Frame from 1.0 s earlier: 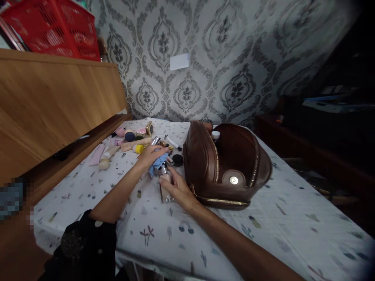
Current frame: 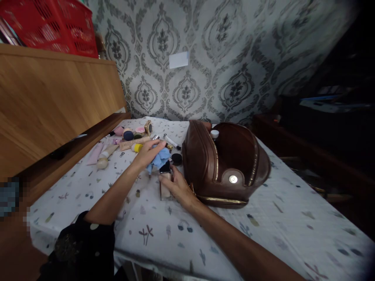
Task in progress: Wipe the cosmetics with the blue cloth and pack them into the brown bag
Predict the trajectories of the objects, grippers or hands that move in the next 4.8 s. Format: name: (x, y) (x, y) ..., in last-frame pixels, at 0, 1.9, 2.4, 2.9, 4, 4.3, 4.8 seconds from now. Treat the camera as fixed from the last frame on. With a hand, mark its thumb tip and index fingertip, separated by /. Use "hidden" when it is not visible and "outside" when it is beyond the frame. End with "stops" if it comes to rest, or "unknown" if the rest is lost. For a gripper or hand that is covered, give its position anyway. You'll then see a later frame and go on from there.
blue cloth: (159, 159) (157, 185) (159, 175) (153, 178) (150, 172) (156, 181) (156, 178)
left hand: (167, 142)/(165, 150) (163, 169)/(160, 176) (159, 179)/(168, 169) (160, 173)/(159, 168) (157, 167)/(155, 163) (162, 182)/(162, 176) (161, 178)/(162, 174)

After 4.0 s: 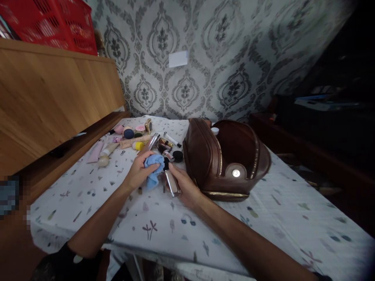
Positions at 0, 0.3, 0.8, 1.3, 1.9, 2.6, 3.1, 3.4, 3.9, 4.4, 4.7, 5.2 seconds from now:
blue cloth: (154, 168) (159, 177) (160, 174) (155, 170) (156, 194) (161, 185) (156, 173) (162, 185) (162, 196) (161, 190) (158, 194) (157, 192)
foundation bottle with black cap: (171, 178) (172, 176) (172, 178) (171, 179) (171, 176) (172, 176) (171, 176) (173, 177) (172, 175) (174, 171) (171, 177) (174, 179)
left hand: (160, 163)/(158, 159) (166, 177)/(166, 172) (164, 173)/(165, 170) (161, 166)/(160, 163) (162, 194)/(167, 191) (169, 180)/(162, 181) (163, 165)/(158, 167) (169, 182)/(166, 181) (173, 194)/(171, 189) (169, 186)/(173, 177) (169, 189)/(171, 183) (166, 188)/(173, 181)
right hand: (167, 161)/(164, 170) (172, 161)/(169, 164) (169, 161)/(167, 166) (168, 162)/(168, 166) (170, 161)/(172, 163) (170, 164)/(172, 160) (171, 161)/(167, 165) (170, 161)/(169, 167) (170, 163)/(169, 162) (171, 167)/(165, 160) (166, 173)/(162, 166) (170, 185)/(166, 168)

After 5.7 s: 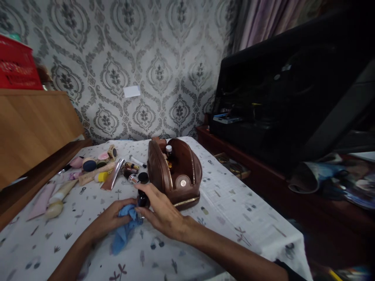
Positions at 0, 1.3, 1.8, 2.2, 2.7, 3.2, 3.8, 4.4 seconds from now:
blue cloth: (125, 226) (125, 214) (152, 179) (152, 180) (149, 179) (148, 183) stops
foundation bottle with black cap: (142, 204) (136, 206) (141, 208) (144, 207) (167, 181) (173, 154) (170, 159) (172, 156)
left hand: (135, 217)/(143, 209) (133, 199)/(137, 193) (146, 171)/(168, 168) (153, 173)/(167, 171) (151, 174)/(161, 172) stops
right hand: (137, 209)/(132, 187) (135, 211)/(128, 193) (134, 215)/(131, 198) (140, 213)/(135, 199) (166, 185)/(173, 166) (172, 155)/(168, 146) (174, 161)/(167, 151) (176, 156)/(169, 150)

